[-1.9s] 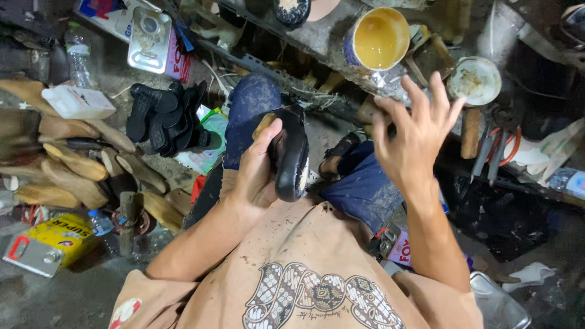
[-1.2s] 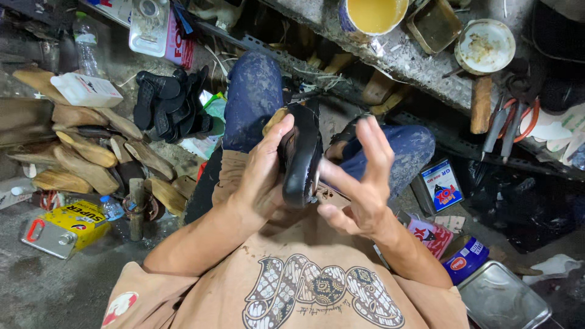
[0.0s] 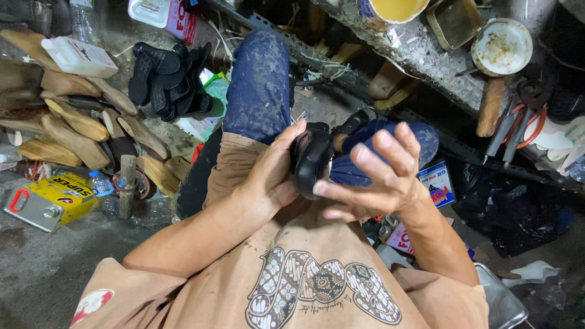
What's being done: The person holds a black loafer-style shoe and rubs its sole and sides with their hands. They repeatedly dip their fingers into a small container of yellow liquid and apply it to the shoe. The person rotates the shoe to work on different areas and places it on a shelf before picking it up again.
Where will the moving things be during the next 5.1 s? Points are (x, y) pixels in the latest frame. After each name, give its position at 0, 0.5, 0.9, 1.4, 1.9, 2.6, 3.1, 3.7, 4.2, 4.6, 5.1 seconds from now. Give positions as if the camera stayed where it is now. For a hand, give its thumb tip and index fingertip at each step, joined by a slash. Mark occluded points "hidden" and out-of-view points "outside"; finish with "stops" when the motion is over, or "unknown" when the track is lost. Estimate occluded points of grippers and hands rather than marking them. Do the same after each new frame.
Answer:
black loafer on wooden last: (311, 159) (311, 160) (309, 159) (312, 161) (305, 156) (305, 125) (305, 124) (309, 127) (305, 127) (310, 127) (313, 130)
left hand: (322, 127)/(320, 139) (311, 127)/(322, 140) (304, 126)/(315, 139) (309, 127)/(314, 133) (296, 123)/(308, 132) (297, 99)/(295, 98) (300, 100)/(296, 94) (301, 112)/(298, 91) (292, 121)/(291, 89) (296, 136)/(294, 96) (298, 141)/(300, 103)
right hand: (325, 212)/(317, 195) (325, 200)/(324, 198) (325, 206)/(319, 201) (360, 177)/(399, 126) (334, 267)/(338, 279) (356, 220)/(364, 174) (327, 249)/(311, 208) (333, 239)/(314, 202) (356, 208)/(336, 169) (344, 212)/(331, 172) (343, 194)/(378, 161)

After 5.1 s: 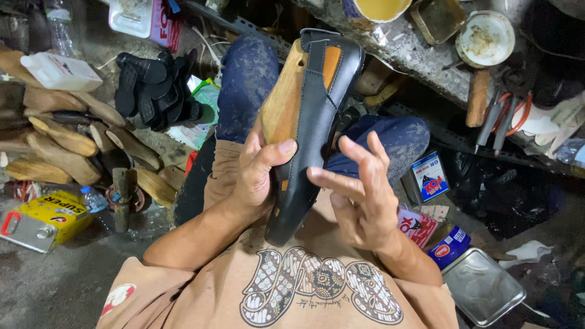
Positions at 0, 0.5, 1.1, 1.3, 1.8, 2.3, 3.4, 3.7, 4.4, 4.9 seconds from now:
black loafer on wooden last: (305, 133) (294, 116) (275, 114) (264, 117) (259, 106) (265, 126) (261, 89) (263, 92) (254, 88) (269, 92)
left hand: (292, 144)/(290, 106) (268, 106)/(298, 109) (249, 96)/(289, 96) (241, 102)/(276, 98) (231, 91)/(273, 90) (238, 115)/(281, 117) (227, 84)/(272, 79) (230, 83)/(269, 72) (224, 77)/(263, 69) (233, 84)/(277, 84)
right hand: (340, 195)/(373, 161) (337, 185)/(367, 134) (371, 44)/outside (352, 45)/outside (397, 68)/(400, 45) (311, 139)/(295, 88) (271, 192)/(259, 134) (355, 93)/(355, 50) (369, 70)/(383, 57) (289, 200)/(279, 152)

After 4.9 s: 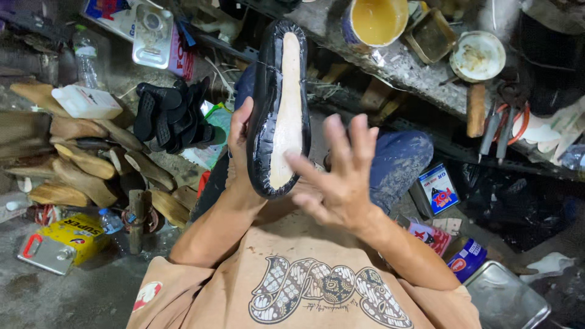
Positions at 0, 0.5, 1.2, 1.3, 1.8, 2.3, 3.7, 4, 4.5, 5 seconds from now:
black loafer on wooden last: (280, 110) (292, 118) (291, 133) (287, 130) (266, 134) (281, 142) (269, 123) (265, 106) (262, 96) (296, 171)
left hand: (249, 104)/(287, 103) (261, 119)/(309, 122) (261, 133)/(304, 117) (255, 131)/(296, 112) (241, 125)/(276, 119) (253, 132)/(285, 121) (245, 120)/(285, 106) (228, 102)/(277, 92) (225, 96)/(258, 77) (260, 139)/(311, 137)
right hand: (300, 206)/(290, 163) (298, 231)/(273, 196) (313, 174)/(293, 124) (316, 159)/(301, 116) (356, 58)/(378, 12) (341, 120)/(341, 74) (309, 207)/(297, 175) (295, 214)/(285, 172) (292, 239)/(298, 193) (372, 129)/(389, 104)

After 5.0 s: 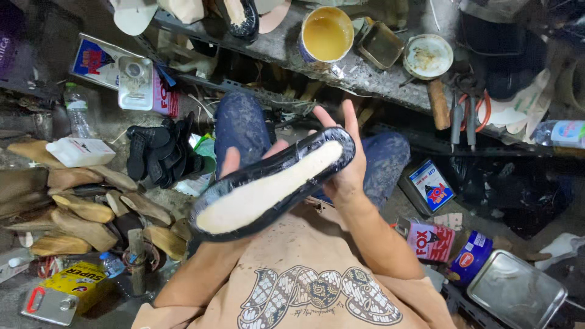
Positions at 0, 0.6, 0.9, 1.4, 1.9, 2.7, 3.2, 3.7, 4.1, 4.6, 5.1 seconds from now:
black loafer on wooden last: (272, 185) (284, 172) (290, 184) (290, 192) (291, 163) outside outside outside stops
black loafer on wooden last: (239, 16) (239, 16) (239, 16) (239, 16) (239, 16) (239, 16) (239, 16) (239, 16) outside (239, 2) (272, 148)
left hand: (233, 159)/(281, 150) (265, 170)/(279, 151) (269, 186)/(285, 157) (270, 192)/(285, 163) (290, 146)/(286, 164) outside outside outside (249, 8)/(193, 3) (263, 50)/(201, 26) (247, 160)/(247, 127)
right hand: (337, 135)/(351, 111) (376, 157)/(390, 131) (365, 185)/(394, 148) (337, 196)/(353, 150) (358, 126)/(374, 114) (370, 167)/(397, 147) (375, 185)/(400, 169) (382, 186)/(409, 175) (375, 181)/(400, 167) (364, 170)/(393, 151) (311, 157)/(320, 119)

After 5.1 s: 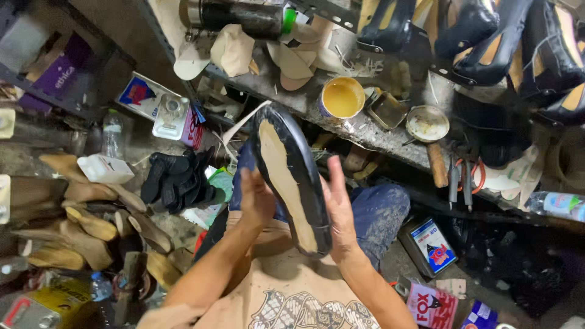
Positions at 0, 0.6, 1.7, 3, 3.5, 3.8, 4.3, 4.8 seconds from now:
black loafer on wooden last: (291, 179) (299, 207) (247, 181) (291, 201) (290, 201) (289, 199) (284, 206) (282, 209)
left hand: (266, 189)/(268, 162) (284, 206)/(308, 188) (222, 181)/(246, 167) (263, 230)/(285, 187) (262, 230)/(284, 187) (260, 231)/(283, 186) (255, 243)/(277, 196) (254, 247)/(273, 199)
right hand: (321, 193)/(332, 163) (322, 199)/(417, 188) (335, 136)/(347, 107) (301, 242)/(304, 206) (302, 240)/(300, 213) (300, 244)/(296, 215) (309, 258)/(300, 219) (305, 268)/(294, 229)

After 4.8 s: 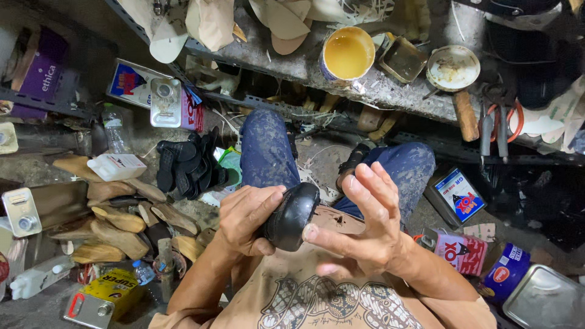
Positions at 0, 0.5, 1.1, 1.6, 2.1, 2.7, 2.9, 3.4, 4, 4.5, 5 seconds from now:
black loafer on wooden last: (291, 217) (289, 219) (284, 222) (281, 224) (281, 221) (276, 226) (276, 226) (272, 205) (282, 195) (277, 176) (268, 176)
left hand: (267, 256)/(281, 199) (266, 260)/(277, 203) (263, 263)/(270, 209) (258, 262)/(264, 213) (260, 262)/(267, 209) (253, 256)/(259, 220) (254, 248)/(260, 220) (251, 241)/(266, 188) (260, 167)/(290, 176) (248, 151)/(273, 176) (266, 161)/(285, 156)
right hand: (326, 277)/(308, 235) (321, 286)/(307, 241) (319, 289)/(301, 248) (323, 276)/(305, 230) (310, 285)/(297, 248) (310, 300)/(292, 261) (316, 288)/(298, 243) (323, 250)/(308, 205) (306, 204)/(289, 167) (310, 259)/(290, 221) (367, 181)/(389, 148)

